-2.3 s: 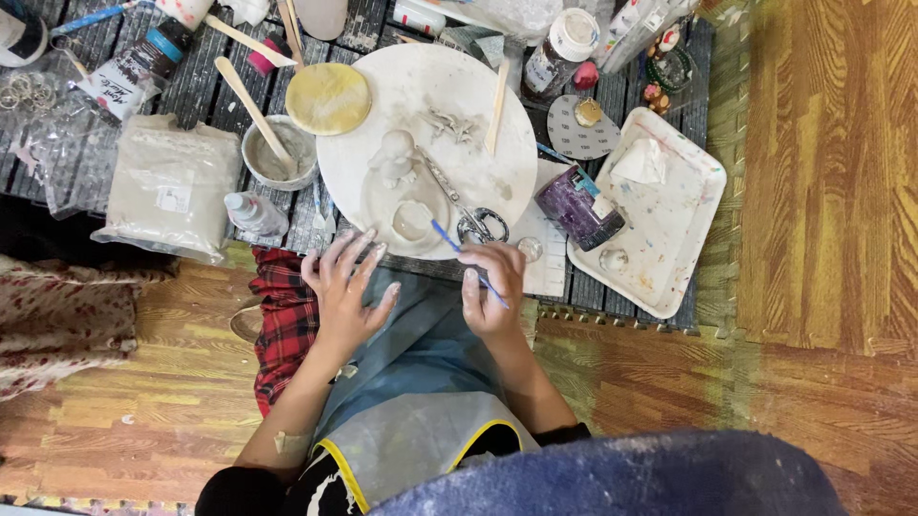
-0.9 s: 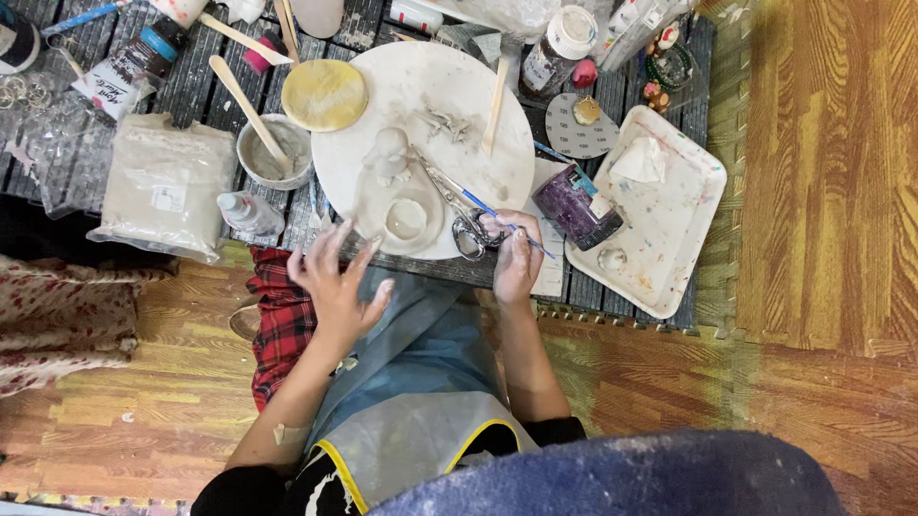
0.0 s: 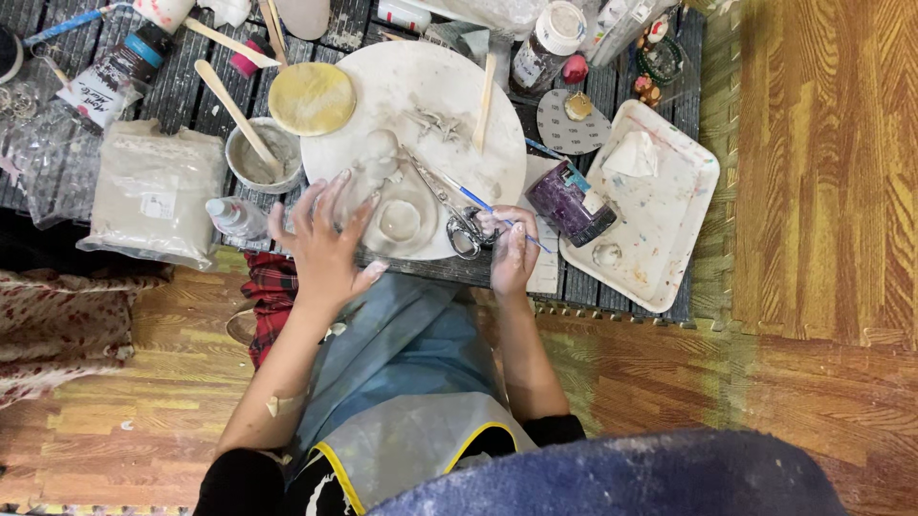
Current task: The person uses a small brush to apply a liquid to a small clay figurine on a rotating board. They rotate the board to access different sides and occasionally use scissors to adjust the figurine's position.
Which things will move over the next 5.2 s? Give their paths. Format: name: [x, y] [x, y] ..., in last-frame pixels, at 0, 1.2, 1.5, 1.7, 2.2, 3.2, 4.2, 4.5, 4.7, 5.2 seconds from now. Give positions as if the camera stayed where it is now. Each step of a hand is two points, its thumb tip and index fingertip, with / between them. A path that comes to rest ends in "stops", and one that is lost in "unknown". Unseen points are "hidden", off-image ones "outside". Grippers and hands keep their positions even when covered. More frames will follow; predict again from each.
blue paintbrush: [495, 214] [491, 216] [495, 215] [495, 215] [495, 215] [488, 215] [514, 183] [543, 212] stops
round white rotating board: [413, 149] [413, 149] [413, 149] [413, 149] [413, 149] [413, 149] [433, 146] stops
gray clay figurine with cup and base: [392, 193] [392, 193] [392, 193] [392, 193] [392, 193] [392, 193] [430, 197] [456, 201] [467, 196] [478, 194]
left hand: [391, 258]/[370, 202] [415, 282]/[409, 218] [402, 305]/[408, 248] [374, 283]/[366, 220] [419, 313]/[405, 249] [399, 253]/[379, 204] [410, 295]/[407, 264] [389, 278]/[387, 256] [381, 273]/[380, 253] [413, 277]/[416, 251]
right hand: [520, 224]/[501, 217] [517, 221]/[495, 217] [518, 222]/[498, 217] [518, 220]/[497, 216] [518, 221]/[496, 215] [513, 223]/[491, 219] [521, 210]/[513, 197] [547, 240]/[535, 216] [551, 245]/[535, 227] [552, 247]/[541, 224]

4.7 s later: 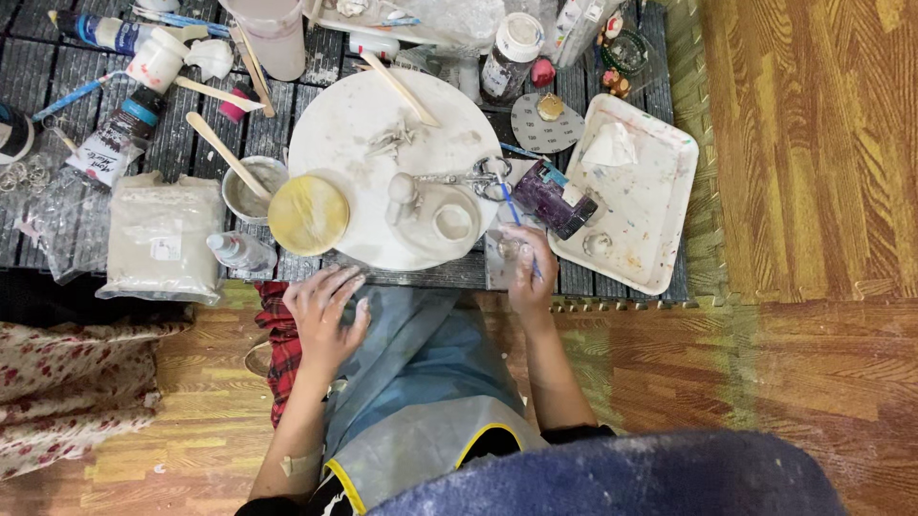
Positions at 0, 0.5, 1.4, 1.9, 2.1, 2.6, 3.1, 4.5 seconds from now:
blue paintbrush: [516, 221] [517, 215] [464, 214] [455, 224] [450, 223] [375, 182] [326, 108] [301, 270]
round white rotating board: [396, 169] [394, 168] [382, 177] [374, 185] [359, 200] stops
small clear spray bottle: [241, 251] [241, 251] [241, 251] [241, 251] [241, 251] [230, 258] [193, 234] [193, 220]
gray clay figurine with cup and base: [433, 212] [444, 208] [318, 157] [322, 131] [286, 153] stops
left hand: [365, 298]/[359, 279] [399, 298]/[396, 272] [355, 300]/[330, 270] [363, 299]/[327, 261] [330, 299]/[286, 271] [257, 259]/[176, 248] [243, 239]/[148, 219] [255, 267]/[188, 274]
right hand: [524, 247]/[508, 232] [526, 248]/[513, 227] [482, 245]/[486, 235] [477, 246]/[479, 239] [470, 243]/[473, 235] [410, 185]/[404, 178] [346, 111]/[338, 104] [317, 273]/[299, 265]

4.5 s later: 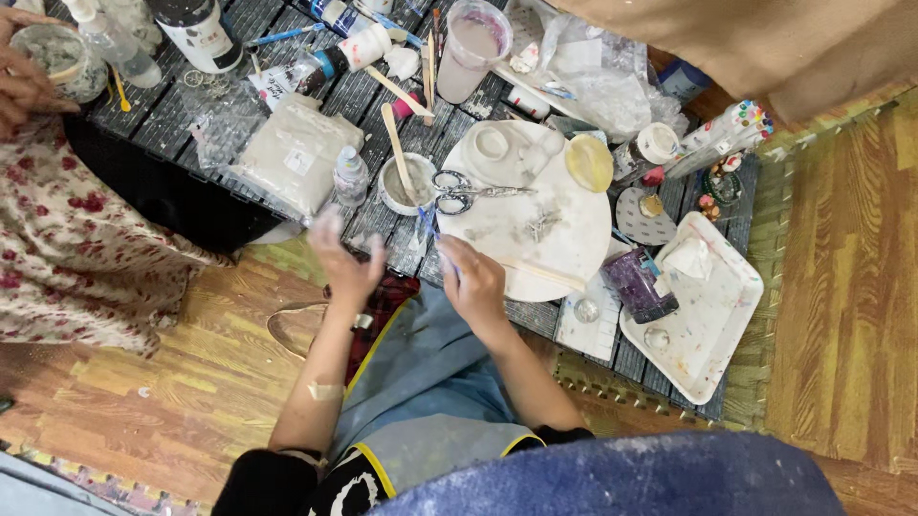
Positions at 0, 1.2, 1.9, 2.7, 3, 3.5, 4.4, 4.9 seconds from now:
round white rotating board: [524, 211] [524, 211] [524, 211] [543, 210] [541, 200] stops
metal scissors: [480, 192] [480, 192] [480, 192] [480, 192] [480, 192] [500, 234] [557, 287] [522, 298]
gray clay figurine with cup and base: [508, 151] [508, 151] [508, 151] [526, 155] [505, 159] [483, 180] [485, 178] [499, 229]
left hand: [377, 233]/[337, 213] [411, 245]/[385, 210] [409, 245]/[380, 214] [471, 278]/[468, 245] [477, 290]/[480, 264] [466, 270]/[465, 252] [457, 267]/[451, 234] [456, 287]/[453, 255]
right hand: [445, 255]/[442, 242] [456, 274]/[453, 261] [497, 77]/[542, 33] [556, 299]/[562, 280] [582, 293]/[588, 281] [541, 290]/[555, 275] [536, 310]/[543, 287] [529, 345]/[534, 312]

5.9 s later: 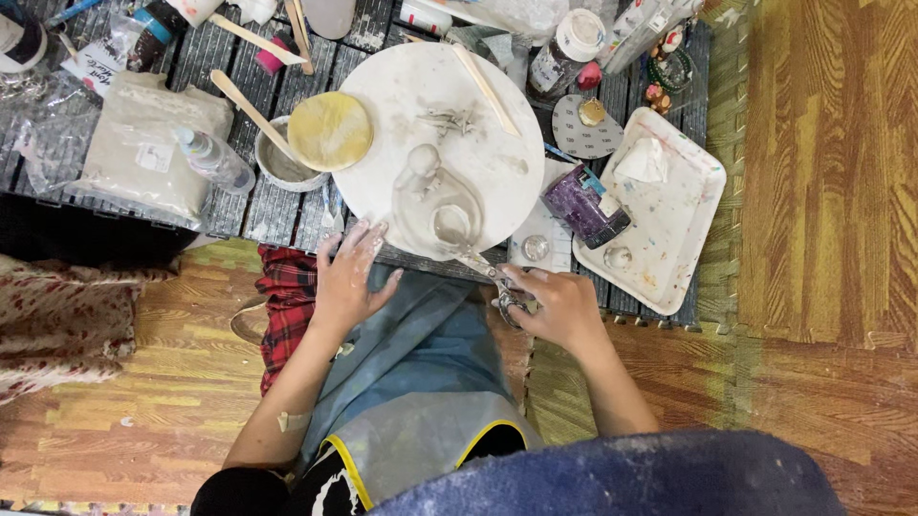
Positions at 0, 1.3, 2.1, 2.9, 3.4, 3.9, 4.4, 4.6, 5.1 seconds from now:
metal scissors: [489, 271] [536, 152] [530, 147] [545, 164] [557, 197] [553, 186] [550, 196] stops
gray clay figurine with cup and base: [436, 205] [507, 125] [508, 125] [511, 131] [509, 160] stops
left hand: [397, 272]/[380, 236] [420, 259]/[419, 228] [423, 258]/[423, 226] [416, 253]/[415, 225] [387, 231]/[383, 200] [384, 233]/[381, 207] [379, 221]/[375, 196] stops
right hand: [515, 305]/[505, 265] [519, 189]/[545, 163] [510, 183]/[540, 159] [530, 192]/[553, 172] [539, 236]/[573, 212] [540, 222]/[557, 191] [541, 230]/[554, 196] stops

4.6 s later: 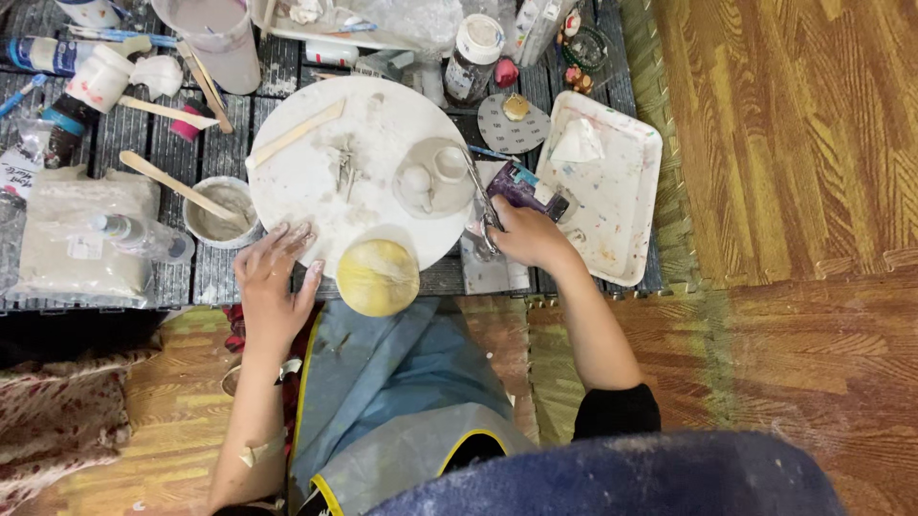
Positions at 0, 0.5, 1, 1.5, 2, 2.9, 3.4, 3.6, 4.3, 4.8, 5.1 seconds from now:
metal scissors: [480, 198] [485, 196] [504, 215] [418, 248] [475, 201] [372, 214] stops
gray clay figurine with cup and base: [433, 178] [432, 175] [436, 187] [431, 203] [431, 203] [420, 205] [395, 224] [400, 223] [387, 229] [365, 231] [350, 233]
left hand: [320, 263]/[308, 240] [317, 262]/[308, 237] [304, 253]/[293, 223] [401, 217]/[392, 193] [359, 177]/[346, 155] [387, 298]/[376, 259] [398, 288]/[376, 261] [395, 283]/[378, 263] [382, 284]/[354, 264] [391, 276]/[346, 236] [370, 282]/[332, 241]
right hand: [492, 230]/[498, 198] [490, 231]/[499, 198] [522, 250]/[525, 227] [466, 267]/[451, 227] [505, 230]/[508, 196] [475, 149]/[473, 127] [441, 266]/[449, 233] [437, 273]/[448, 237] [450, 264]/[452, 243] [440, 241]/[452, 236] [462, 240]/[467, 233]

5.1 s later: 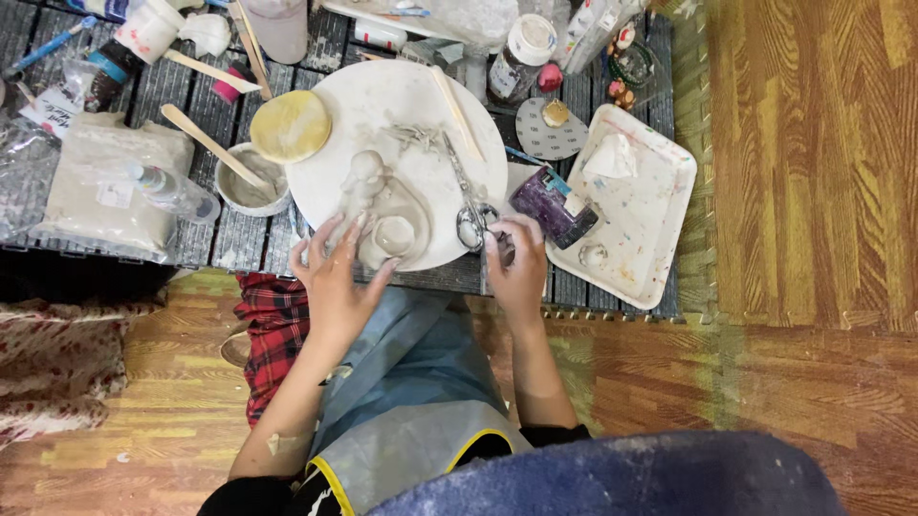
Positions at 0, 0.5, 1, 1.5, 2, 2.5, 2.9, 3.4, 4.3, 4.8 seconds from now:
gray clay figurine with cup and base: [383, 214] [364, 210] [356, 204] [357, 197] [383, 214] [390, 211] [395, 214] [406, 218] [420, 217] [453, 200]
left hand: [394, 266]/[362, 219] [369, 271]/[338, 228] [398, 295]/[376, 254] [391, 317]/[389, 283] [391, 267]/[364, 228] [403, 298]/[383, 269] [410, 309]/[400, 281] [353, 292]/[336, 268] [367, 297]/[360, 270] [389, 304]/[393, 278]
right hand: [490, 236]/[496, 229] [471, 244]/[476, 235] [461, 251]/[467, 240] [462, 251]/[469, 239] [428, 253]/[423, 219] [431, 279]/[428, 256] [440, 223]/[449, 198] [437, 221]/[437, 202] [477, 243]/[477, 214] [514, 226]/[520, 199]

